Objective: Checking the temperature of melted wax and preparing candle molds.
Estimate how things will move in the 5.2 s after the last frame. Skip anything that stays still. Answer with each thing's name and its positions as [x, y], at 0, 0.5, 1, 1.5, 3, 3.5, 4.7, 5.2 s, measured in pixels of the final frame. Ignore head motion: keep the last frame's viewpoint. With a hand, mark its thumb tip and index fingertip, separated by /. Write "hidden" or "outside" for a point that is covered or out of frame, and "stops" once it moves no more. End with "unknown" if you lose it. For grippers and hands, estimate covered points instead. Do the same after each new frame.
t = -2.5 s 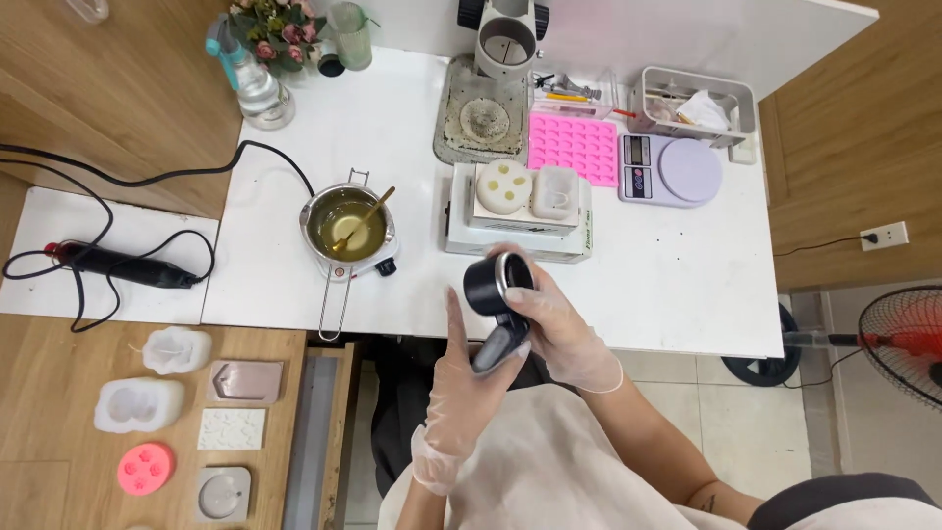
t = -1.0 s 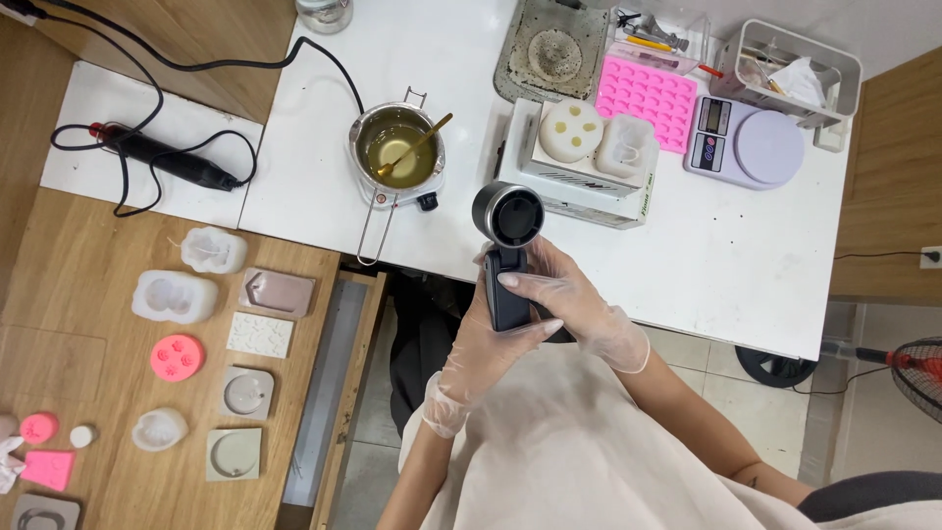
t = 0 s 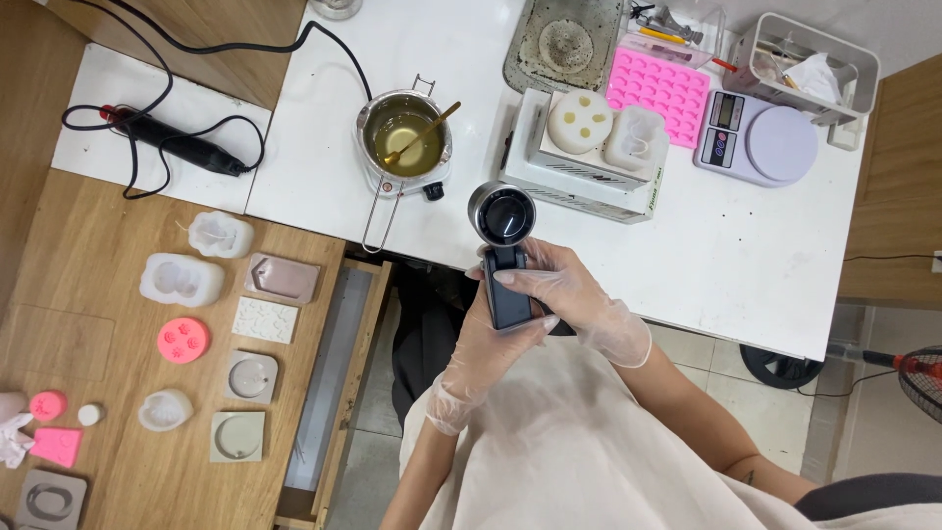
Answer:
black handheld mini fan: [505, 252] [513, 245] [697, 114] [644, 90] [625, 114] [638, 83] [652, 119] [616, 114]
left hand: [549, 314]/[511, 289] [546, 311]/[522, 275] [562, 244]/[516, 187] [550, 237]/[518, 198] [599, 147]/[548, 78] [599, 142]/[554, 72] [593, 141]/[550, 72] [592, 149]/[552, 74]
right hand: [488, 278]/[485, 255] [501, 273]/[493, 245] [693, 129]/[694, 108] [630, 133]/[661, 74] [612, 155]/[639, 105] [623, 131]/[651, 74] [633, 157]/[669, 112] [595, 141]/[634, 113]

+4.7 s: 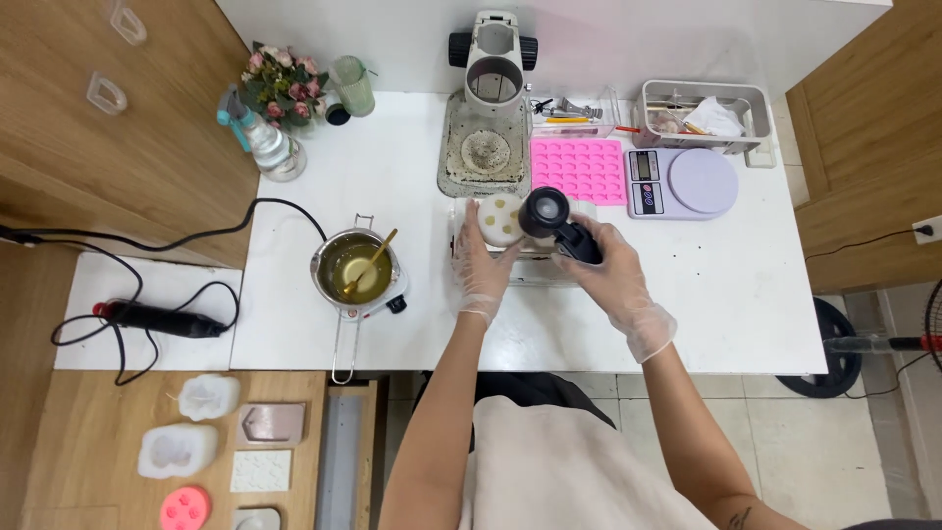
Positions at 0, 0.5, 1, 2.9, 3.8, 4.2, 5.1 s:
black handheld mini fan: [559, 227] [530, 228] [532, 220] [549, 210] [549, 228] [554, 237] [547, 216]
left hand: [525, 245]/[472, 199] [525, 253]/[474, 201] [525, 252]/[474, 205] [340, 469]/[355, 446] [527, 267]/[474, 215] [527, 258]/[481, 205] [524, 252]/[479, 207]
right hand: [552, 261]/[573, 218] [517, 254]/[547, 222] [519, 245]/[546, 218] [550, 246]/[565, 202] [552, 262]/[564, 224] [561, 271]/[567, 231] [545, 252]/[557, 210]

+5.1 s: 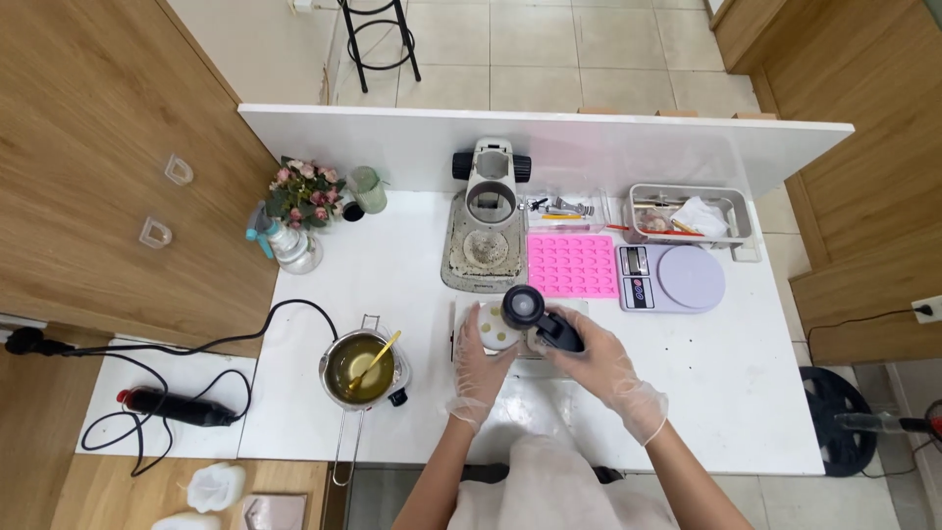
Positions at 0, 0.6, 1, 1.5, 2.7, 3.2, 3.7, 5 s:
black handheld mini fan: [539, 318] [539, 319] [514, 325] [526, 323] [553, 319] [545, 323] [542, 316] [531, 324]
right hand: [537, 355]/[549, 310] [531, 351]/[548, 313] [508, 358]/[522, 318] [518, 355]/[537, 319] [558, 358]/[567, 314] [560, 363]/[556, 317] [550, 353]/[551, 310] [523, 357]/[546, 314]

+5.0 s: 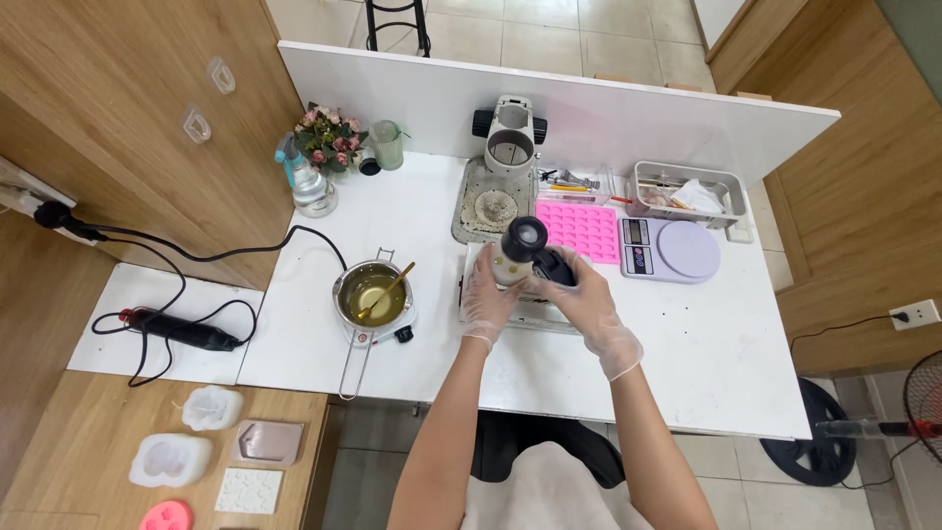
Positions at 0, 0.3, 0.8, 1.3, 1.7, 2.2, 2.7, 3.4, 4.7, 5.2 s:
black handheld mini fan: [537, 252] [550, 248] [540, 247] [535, 268] [533, 269] [530, 262] [531, 257] [517, 265] [528, 258] [521, 266]
left hand: [530, 282]/[492, 241] [528, 283]/[492, 241] [526, 283]/[491, 244] [524, 287]/[489, 243] stops
right hand: [529, 279]/[551, 246] [538, 279]/[562, 249] [536, 283]/[555, 243] [538, 303]/[548, 262] [533, 302]/[550, 264] [522, 295]/[543, 261] [525, 283]/[540, 265] [515, 303]/[534, 267] [521, 296]/[542, 261] [519, 304]/[538, 264]

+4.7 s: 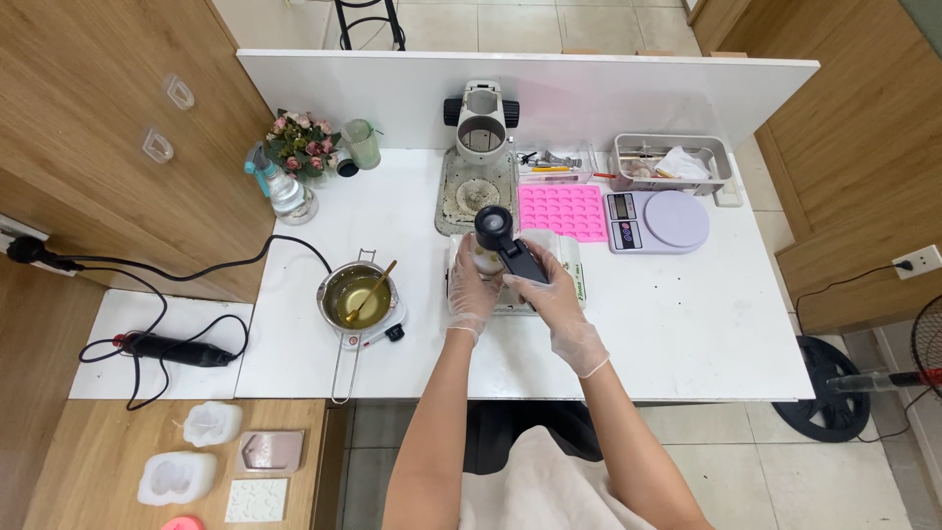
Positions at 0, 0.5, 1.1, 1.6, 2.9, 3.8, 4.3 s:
black handheld mini fan: [506, 243] [500, 252] [511, 246] [510, 250] [505, 240] [529, 238] [529, 239]
right hand: [502, 282]/[522, 244] [502, 290]/[518, 248] [508, 286]/[528, 245] [510, 287]/[526, 249] [502, 275]/[520, 243] [528, 259]/[538, 245] [535, 257]/[537, 248]

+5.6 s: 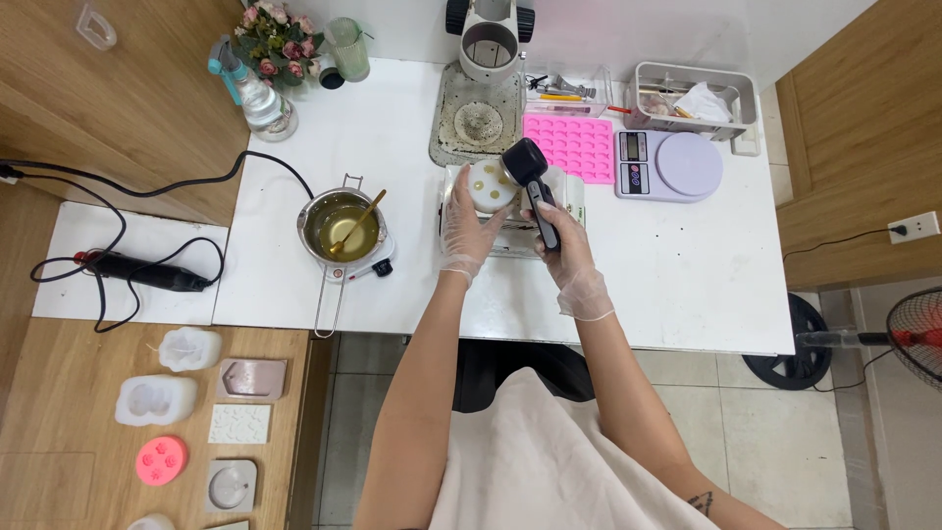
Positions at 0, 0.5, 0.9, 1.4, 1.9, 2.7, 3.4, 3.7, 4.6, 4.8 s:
right hand: [543, 205]/[542, 195] [542, 206]/[540, 197] [542, 207]/[541, 198] [541, 207]/[540, 197] [541, 207]/[540, 197] [539, 207]/[540, 199] [538, 206]/[539, 200] [537, 207]/[539, 201] [546, 203]/[538, 196] [562, 197]/[540, 194]

